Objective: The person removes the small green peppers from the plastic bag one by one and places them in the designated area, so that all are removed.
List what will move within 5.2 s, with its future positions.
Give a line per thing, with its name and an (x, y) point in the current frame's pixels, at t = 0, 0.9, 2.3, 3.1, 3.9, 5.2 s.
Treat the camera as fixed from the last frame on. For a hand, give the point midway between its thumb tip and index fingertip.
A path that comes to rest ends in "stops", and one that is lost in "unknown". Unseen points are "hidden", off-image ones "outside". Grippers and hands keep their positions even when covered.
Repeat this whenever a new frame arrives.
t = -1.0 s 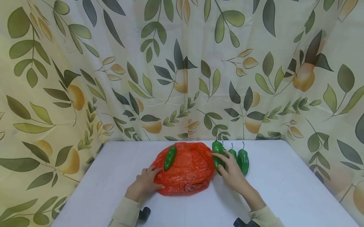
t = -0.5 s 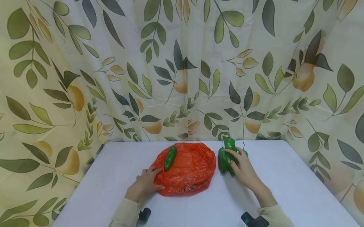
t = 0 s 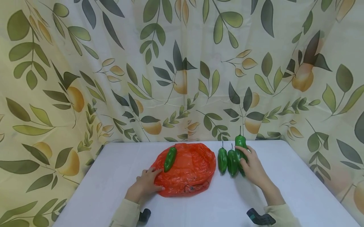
small green pepper: (241, 152) (251, 153) (253, 163) stops
right hand: (245, 153) (255, 154) (258, 163) (258, 161) (258, 155) (233, 161)

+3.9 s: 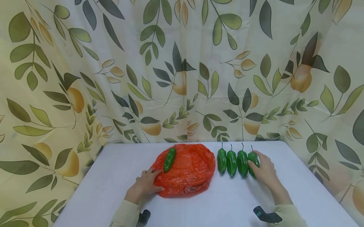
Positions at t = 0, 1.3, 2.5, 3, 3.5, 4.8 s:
right hand: (257, 155) (232, 162) (207, 165) (192, 166) (184, 167) (173, 163)

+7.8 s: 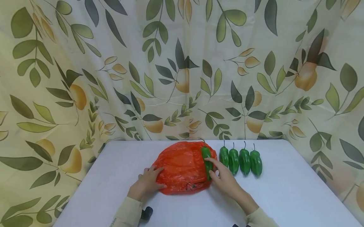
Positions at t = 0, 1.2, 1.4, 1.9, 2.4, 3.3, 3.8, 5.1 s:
small green pepper: (208, 162) (230, 155) (233, 155) (242, 154) (252, 153) (263, 155) (266, 157) (269, 164)
right hand: (213, 165) (237, 155) (240, 155) (247, 153) (258, 152) (268, 154) (275, 155) (278, 161)

